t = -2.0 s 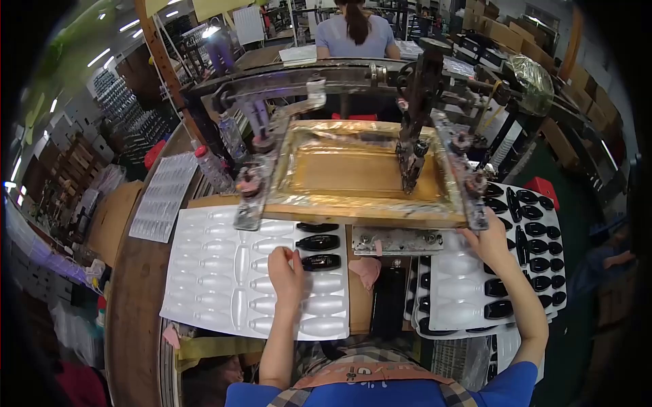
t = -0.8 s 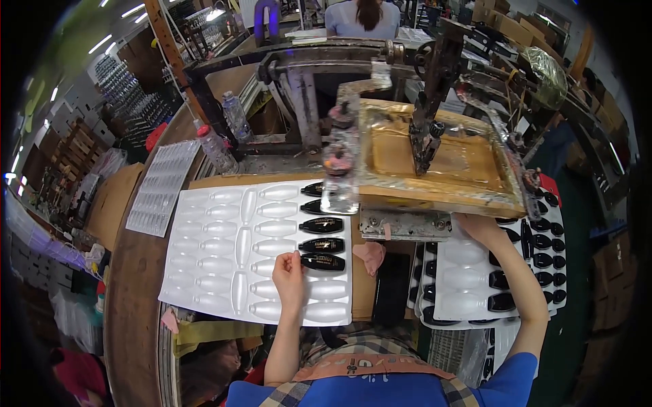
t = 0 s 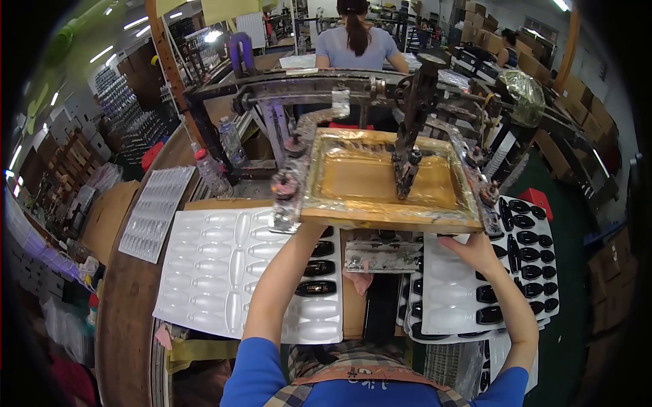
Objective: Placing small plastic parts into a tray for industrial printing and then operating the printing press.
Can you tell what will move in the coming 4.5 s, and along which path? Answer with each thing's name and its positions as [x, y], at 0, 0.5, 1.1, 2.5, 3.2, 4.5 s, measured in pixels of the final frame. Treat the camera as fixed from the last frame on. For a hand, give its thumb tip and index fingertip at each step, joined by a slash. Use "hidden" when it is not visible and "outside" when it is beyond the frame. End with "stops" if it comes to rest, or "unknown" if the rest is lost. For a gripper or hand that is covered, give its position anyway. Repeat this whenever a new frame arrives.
black oval plastic shell: hidden [301, 281] [315, 309] stops
black oval plastic shell: hidden hidden hidden [276, 198] [272, 217] [272, 216]
black oval plastic shell: [487, 294] [487, 294] [487, 294] [487, 294] [487, 294] [482, 272]
left hand: [357, 195]/[356, 189] [272, 270]/[273, 264] [285, 313]/[283, 306] [260, 190]/[260, 183] [253, 216]/[250, 211] [249, 221]/[250, 225]
right hand: [444, 240]/[450, 212] [392, 251]/[401, 234] [468, 230]/[470, 214] [380, 244]/[386, 225] [490, 329]/[496, 307] [472, 282]/[484, 251]

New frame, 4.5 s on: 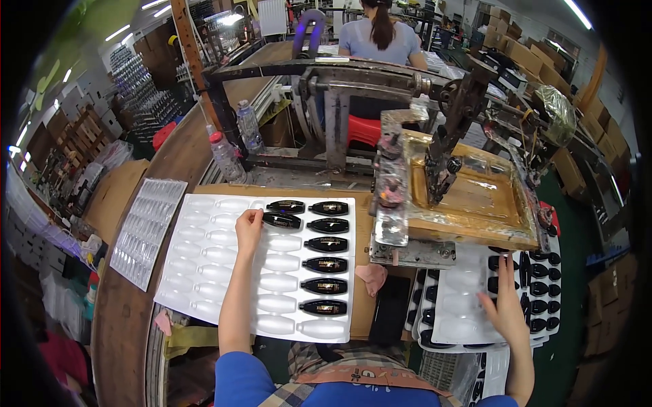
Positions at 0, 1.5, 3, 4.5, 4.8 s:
black oval plastic shell: hidden [282, 238] [279, 252] stops
black oval plastic shell: [495, 285] hidden [278, 257] [277, 264] [277, 264]
black oval plastic shell: [495, 263] [495, 283] hidden [275, 279] [274, 281]
left hand: [261, 209]/[261, 214] [261, 226]/[260, 233] [256, 246]/[257, 252] [252, 271]/[254, 271] [260, 255]/[257, 248]
right hand: [484, 294]/[499, 265] [495, 284]/[508, 260] [493, 275]/[503, 249] [505, 253]/[507, 244] [511, 256]/[517, 238]

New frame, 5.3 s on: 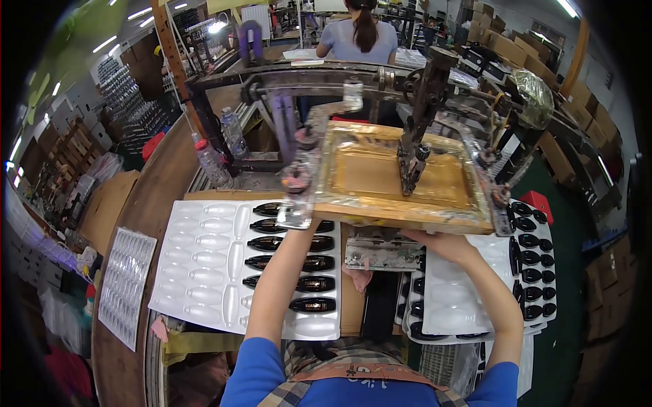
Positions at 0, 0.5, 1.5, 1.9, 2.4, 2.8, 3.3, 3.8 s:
black oval plastic shell: hidden [302, 315] [312, 327] stops
black oval plastic shell: hidden hidden hidden [275, 253] [257, 300] [253, 303] [242, 308] [242, 308]
black oval plastic shell: hidden hidden [463, 237] hidden hidden hidden hidden [272, 272]
left hand: [343, 178]/[345, 174] [274, 311]/[275, 307] [362, 183]/[364, 176] [269, 231]/[266, 224] [242, 295]/[241, 296] [266, 254]/[265, 251] [359, 179]/[359, 173] [242, 259]/[245, 259]
right hand: [407, 238]/[416, 206] [475, 232]/[480, 217] [455, 248]/[464, 219] [393, 243]/[401, 220] [489, 214]/[490, 202] [493, 206]/[492, 192] [489, 209]/[494, 194] [407, 237]/[414, 216]

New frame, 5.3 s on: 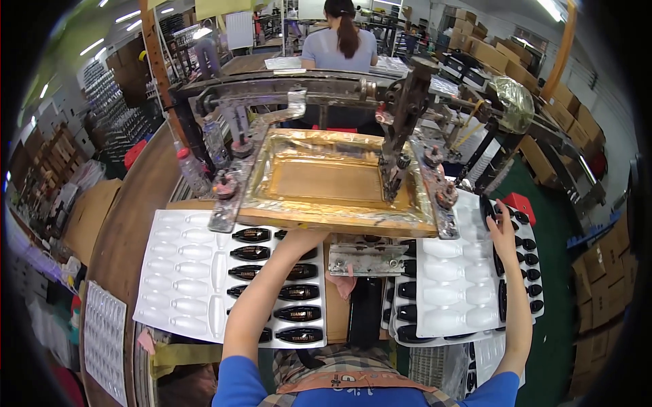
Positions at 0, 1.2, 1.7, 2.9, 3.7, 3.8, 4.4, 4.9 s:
black oval plastic shell: [487, 211] hidden hidden [210, 258] [218, 270] stops
black oval plastic shell: hidden hidden [501, 254] hidden hidden hidden [244, 241] [204, 310]
black oval plastic shell: [502, 300] [502, 300] [502, 300] hidden [505, 268] [480, 253] hidden hidden
left hand: [330, 214]/[328, 204] [207, 231]/[206, 239] [224, 225]/[216, 217] [196, 267]/[189, 265] [280, 236]/[279, 224] [325, 221]/[324, 210] [216, 240]/[217, 237] [197, 325]/[200, 330]
right hand: [490, 220]/[497, 205] [479, 246]/[484, 232] [502, 268]/[513, 248] [449, 261]/[454, 237] [506, 273]/[513, 255] [490, 255]/[485, 245] [379, 249]/[387, 230] [467, 257]/[474, 230]

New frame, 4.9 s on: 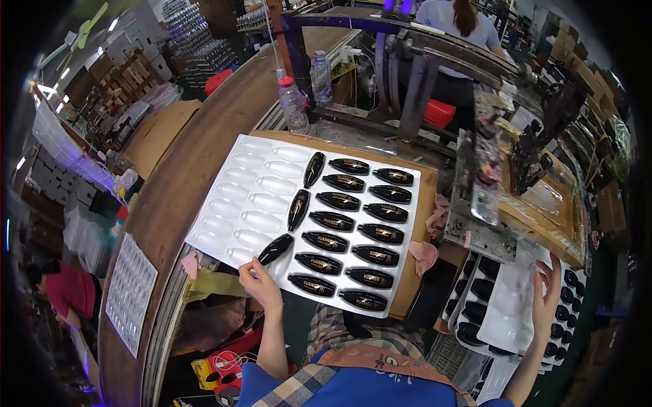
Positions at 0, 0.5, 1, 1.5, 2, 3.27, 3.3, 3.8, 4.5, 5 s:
black oval plastic shell: hidden hidden [548, 350] [564, 306] hidden hidden hidden [377, 152] [284, 167] [287, 167]
black oval plastic shell: hidden hidden hidden hidden hidden hidden hidden hidden [561, 312] [535, 260]
left hand: [255, 261]/[256, 267] [260, 267]/[256, 273] [429, 193]/[436, 181] [443, 151]/[446, 139] [284, 137]/[286, 127] [425, 180]/[432, 171] [436, 180]/[443, 171] [344, 129]/[349, 127] [266, 157]/[261, 163] [442, 174]/[450, 162]
right hand: [539, 276]/[553, 253] [549, 292]/[562, 271] [543, 353]/[557, 348] [552, 318]/[566, 303] [469, 235]/[479, 219] [549, 301]/[560, 286] [541, 293]/[553, 274] [482, 239]/[488, 223] [561, 312]/[568, 307] [527, 271]/[542, 252]

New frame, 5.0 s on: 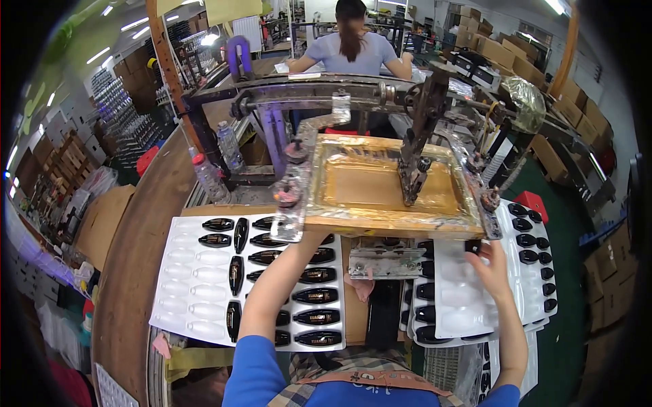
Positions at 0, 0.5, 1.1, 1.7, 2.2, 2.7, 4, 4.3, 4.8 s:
black oval plastic shell: hidden [259, 219] [212, 257] [207, 258] stops
black oval plastic shell: [473, 245] hidden hidden hidden [236, 245] [211, 273] [199, 275] stops
black oval plastic shell: hidden hidden [526, 256] [475, 235] hidden hidden [233, 259] [206, 290] [198, 292]
black oval plastic shell: hidden hidden hidden hidden hidden [523, 237] [412, 251] hidden hidden
left hand: [353, 205]/[357, 192] [239, 205]/[239, 195] [194, 258]/[194, 254] [356, 204]/[359, 193] [216, 226]/[218, 225] [194, 264]/[195, 274] [211, 244]/[212, 242] [185, 281]/[185, 281] [231, 255]/[229, 252]
right hand: [467, 258]/[477, 235] [392, 252]/[397, 235] [519, 254]/[533, 247] [473, 248]/[478, 229] [426, 252]/[431, 226] [520, 236]/[531, 228] [410, 254]/[417, 232] [503, 225]/[510, 214] [521, 218]/[527, 215]

